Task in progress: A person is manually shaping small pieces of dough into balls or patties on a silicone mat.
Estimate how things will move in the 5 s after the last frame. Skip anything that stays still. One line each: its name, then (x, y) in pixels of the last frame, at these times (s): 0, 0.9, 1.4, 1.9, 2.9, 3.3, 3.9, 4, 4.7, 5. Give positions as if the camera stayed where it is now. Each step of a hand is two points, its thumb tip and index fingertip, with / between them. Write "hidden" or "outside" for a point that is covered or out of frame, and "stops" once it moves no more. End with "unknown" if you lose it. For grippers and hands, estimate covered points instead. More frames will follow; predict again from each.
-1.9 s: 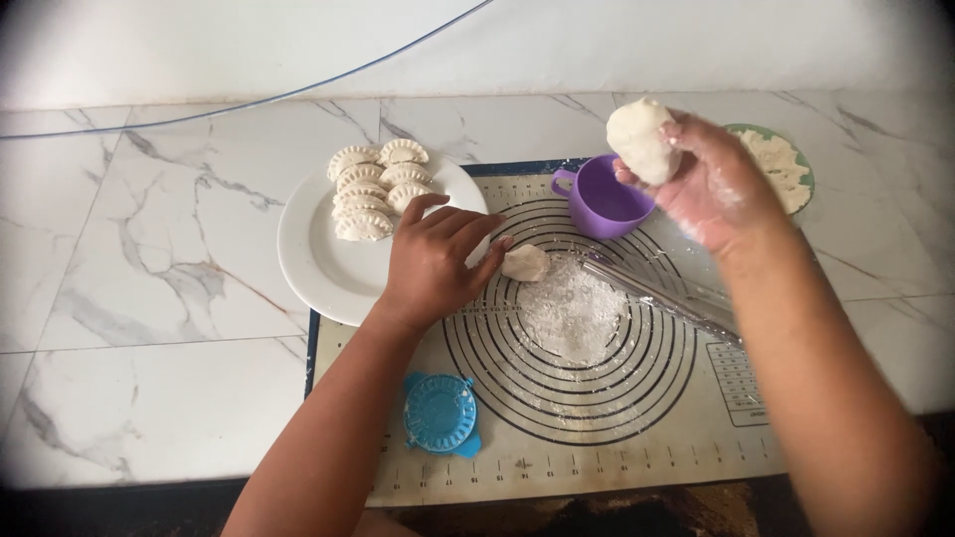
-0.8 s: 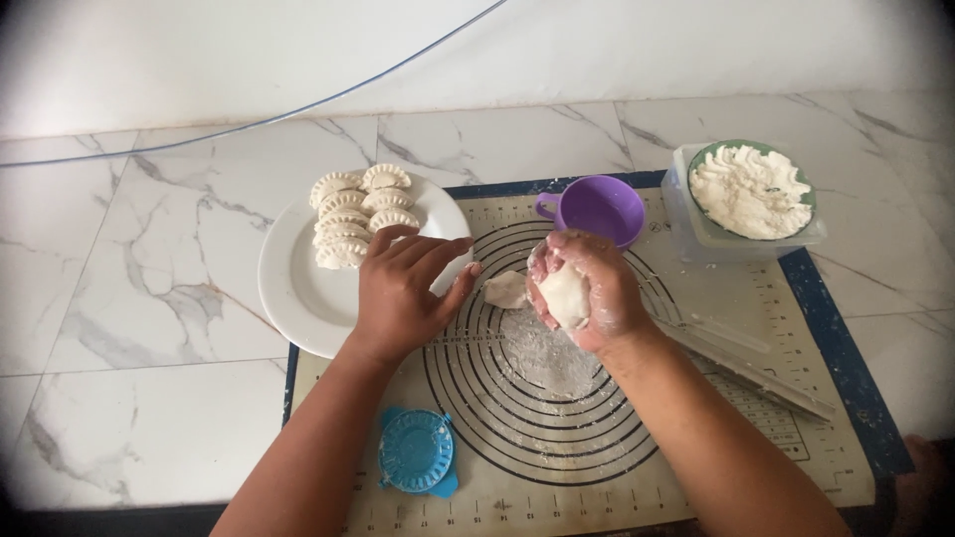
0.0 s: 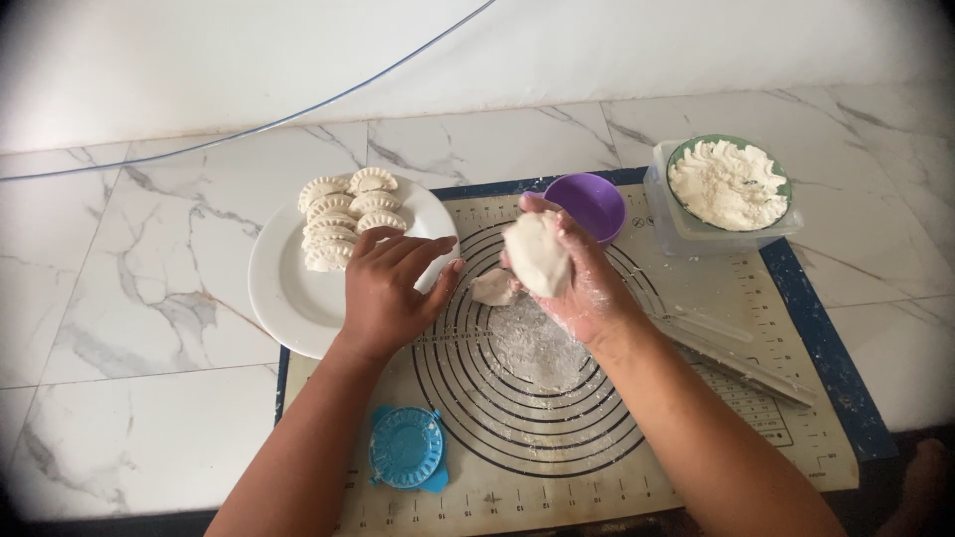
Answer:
large white dough ball: (537, 254) (560, 293) (528, 233) (551, 270) (522, 252) (541, 255) (547, 278) (545, 282) (525, 262) (551, 259)
right hand: (558, 218)/(527, 203) (555, 219)/(559, 266) (553, 207)/(529, 194) (555, 216)/(529, 228) (550, 216)/(511, 211) (560, 207)/(523, 213) (539, 235)/(531, 248) (537, 241)/(531, 251) (545, 224)/(506, 213) (560, 217)/(526, 211)

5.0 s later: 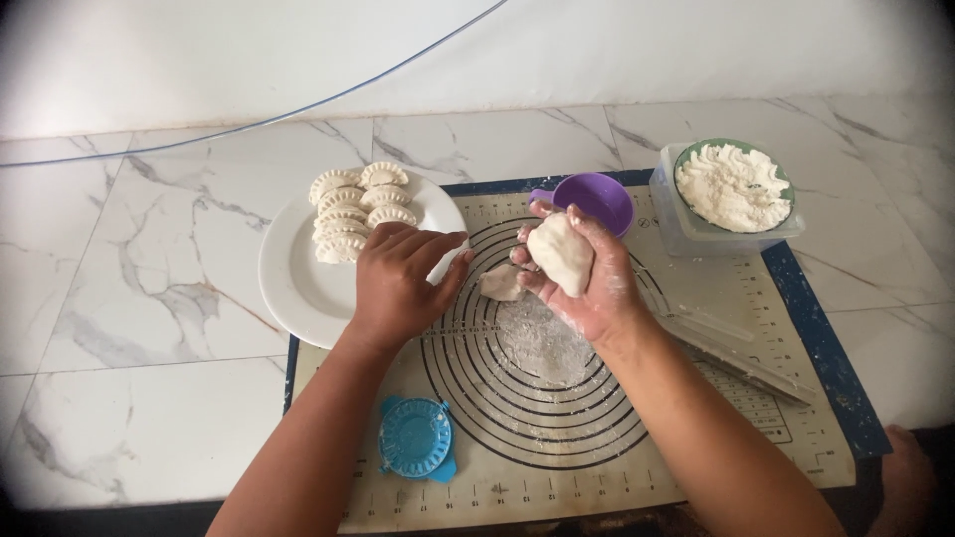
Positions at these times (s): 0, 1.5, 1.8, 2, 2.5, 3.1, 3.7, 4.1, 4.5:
large white dough ball: (561, 254) (528, 274) (531, 268) (531, 268) (528, 269) (524, 294) (526, 315) (526, 318) (530, 308)
left hand: (465, 249)/(462, 238) (499, 285)/(496, 258) (509, 288)/(499, 272) (505, 281)/(500, 274) (500, 276)/(495, 275) (472, 252)/(480, 242) (479, 257)/(484, 253) (475, 254)/(484, 256) (476, 250)/(480, 245)
right hand: (572, 213)/(537, 207) (507, 255)/(511, 224) (492, 275)/(509, 230) (494, 273)/(512, 227) (492, 269)/(508, 227) (556, 223)/(484, 230) (552, 228)/(466, 259) (552, 233)/(464, 271) (563, 222)/(470, 251)

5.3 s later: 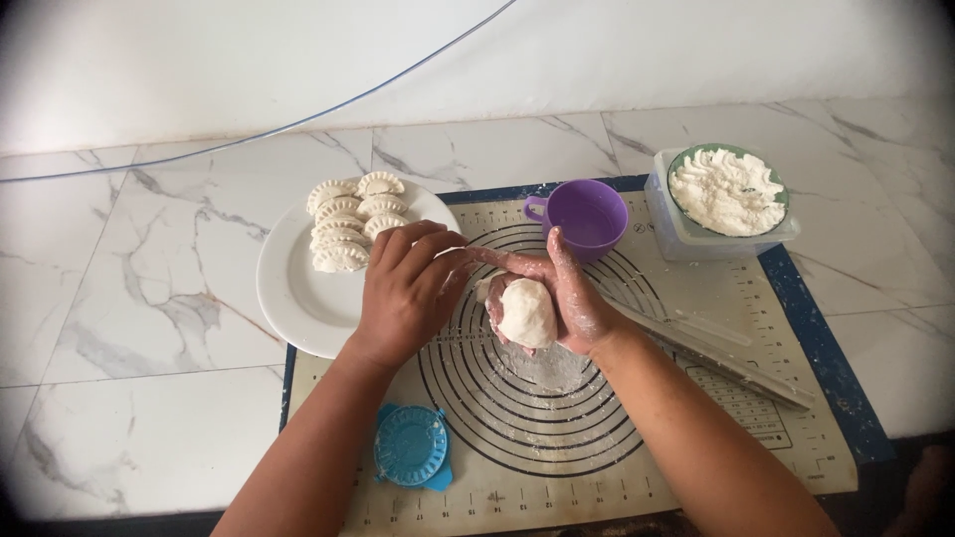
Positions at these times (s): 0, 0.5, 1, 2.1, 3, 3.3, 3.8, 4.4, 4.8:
large white dough ball: (527, 312) (522, 320) (527, 312) (531, 264) (522, 263) stops
left hand: (466, 257)/(470, 255) (470, 260)/(474, 258) (465, 255)/(469, 252) (523, 304)/(529, 253) (522, 304)/(523, 267) (524, 299)/(521, 268) (518, 295)/(518, 264) (509, 297)/(515, 276) (503, 289)/(507, 285)
right hand: (564, 221)/(467, 256) (551, 231)/(460, 266) (563, 221)/(466, 258) (606, 197)/(518, 198) (603, 203)/(507, 205) (600, 202)/(504, 210) (593, 208)/(505, 219) stops

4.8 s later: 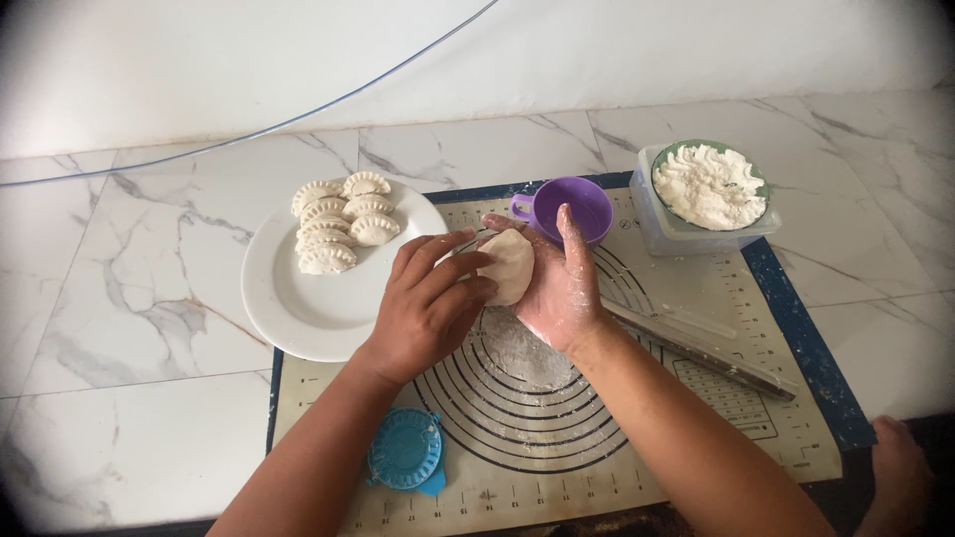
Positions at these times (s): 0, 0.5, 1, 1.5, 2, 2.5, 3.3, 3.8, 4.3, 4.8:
large white dough ball: (506, 267) (507, 264) (535, 257) (538, 286) (516, 246) (540, 272) (534, 249) (549, 266) (529, 293) (523, 291)
left hand: (490, 289)/(494, 285) (486, 285)/(489, 280) (464, 270)/(467, 260) (461, 272)/(466, 271) (463, 270)/(466, 270) (462, 270)/(465, 270) (460, 267)/(459, 268) (461, 267)/(460, 269) (476, 277)/(465, 252) (466, 269)/(461, 266)
right hand: (571, 206)/(490, 218) (548, 217)/(496, 215) (548, 215)/(514, 216) (525, 232)/(528, 256) (538, 219)/(516, 209) (539, 223)/(523, 231) (555, 208)/(524, 207) (553, 221)/(535, 228) (518, 263)/(505, 261) (499, 275)/(494, 271)

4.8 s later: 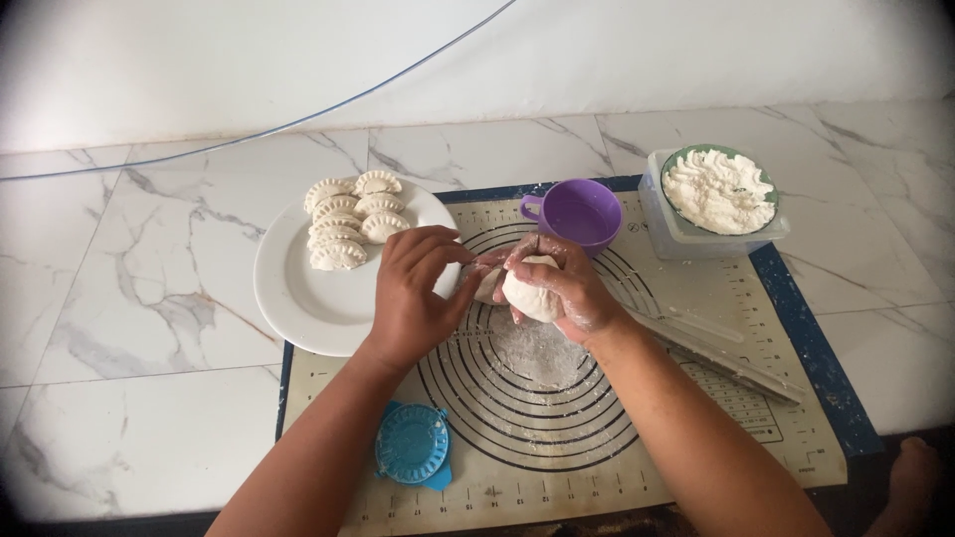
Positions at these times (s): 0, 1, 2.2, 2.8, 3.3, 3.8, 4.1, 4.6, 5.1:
large white dough ball: (533, 288) (538, 283) (525, 291) (549, 270) (561, 277) (528, 242) (541, 241) (589, 293) (645, 383)
left hand: (477, 265)/(471, 262) (475, 264)/(477, 256) (521, 305)/(491, 233) (488, 274)/(474, 234) (490, 277)/(482, 244) (480, 275)/(483, 249) (478, 265)/(482, 252) (452, 263)/(437, 248) (454, 371)/(441, 345)
right hand: (510, 271)/(504, 268) (518, 258)/(512, 260) (526, 256)/(503, 262) (549, 218)/(529, 235) (552, 233)/(554, 250) (540, 222)/(521, 203) (544, 216)/(526, 205) (587, 230)/(572, 249) (640, 322)/(631, 350)

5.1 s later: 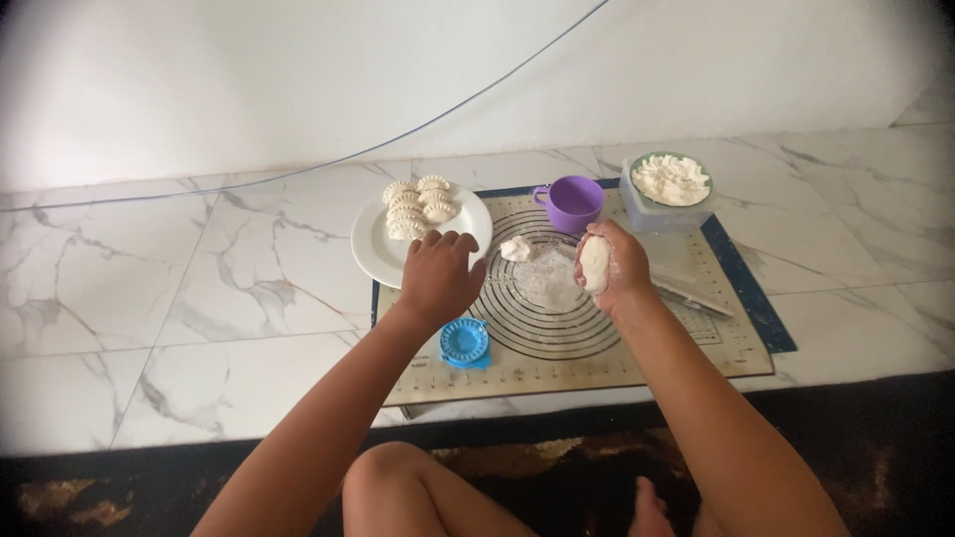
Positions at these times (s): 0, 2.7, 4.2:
large white dough ball: (594, 264) (538, 234) (551, 279)
right hand: (589, 228)/(585, 244) (518, 241)/(517, 248) (536, 283)/(535, 267)

